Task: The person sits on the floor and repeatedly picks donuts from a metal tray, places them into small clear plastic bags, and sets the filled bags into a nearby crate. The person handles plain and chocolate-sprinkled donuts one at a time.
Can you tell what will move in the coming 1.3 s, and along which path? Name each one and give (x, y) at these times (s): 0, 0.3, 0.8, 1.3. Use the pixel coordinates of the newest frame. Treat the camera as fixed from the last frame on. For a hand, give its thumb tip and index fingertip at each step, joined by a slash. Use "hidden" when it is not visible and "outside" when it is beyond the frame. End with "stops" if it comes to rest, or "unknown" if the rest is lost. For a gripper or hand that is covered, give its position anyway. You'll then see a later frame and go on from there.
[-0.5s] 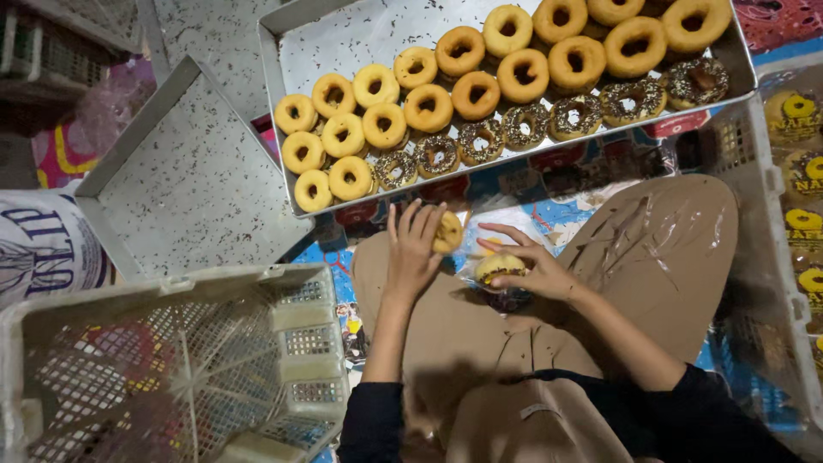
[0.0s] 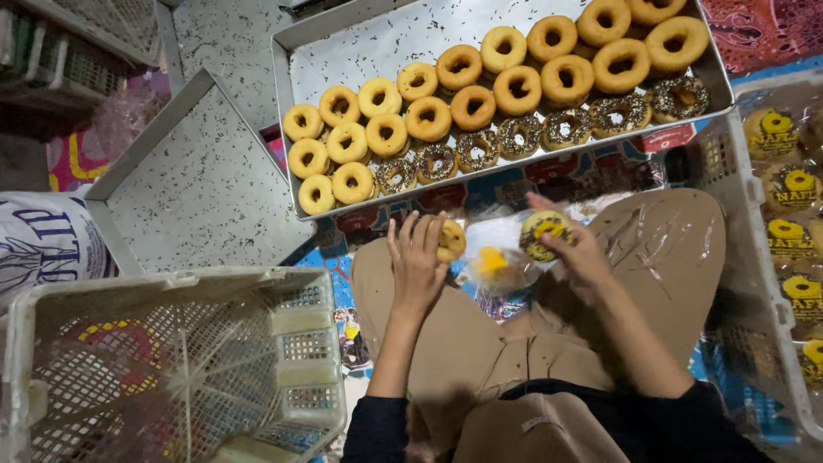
donut in clear bag with yellow label: (447, 240) (457, 244) (451, 252) (497, 261)
donut in clear bag with yellow label: (545, 235) (501, 280) (573, 223) (549, 264)
left hand: (441, 260)/(443, 215) (457, 267)/(451, 219) (461, 275)/(441, 228) (460, 240)/(511, 237)
right hand: (534, 244)/(526, 214) (496, 284)/(487, 260) (571, 232)/(563, 191) (543, 261)/(533, 226)

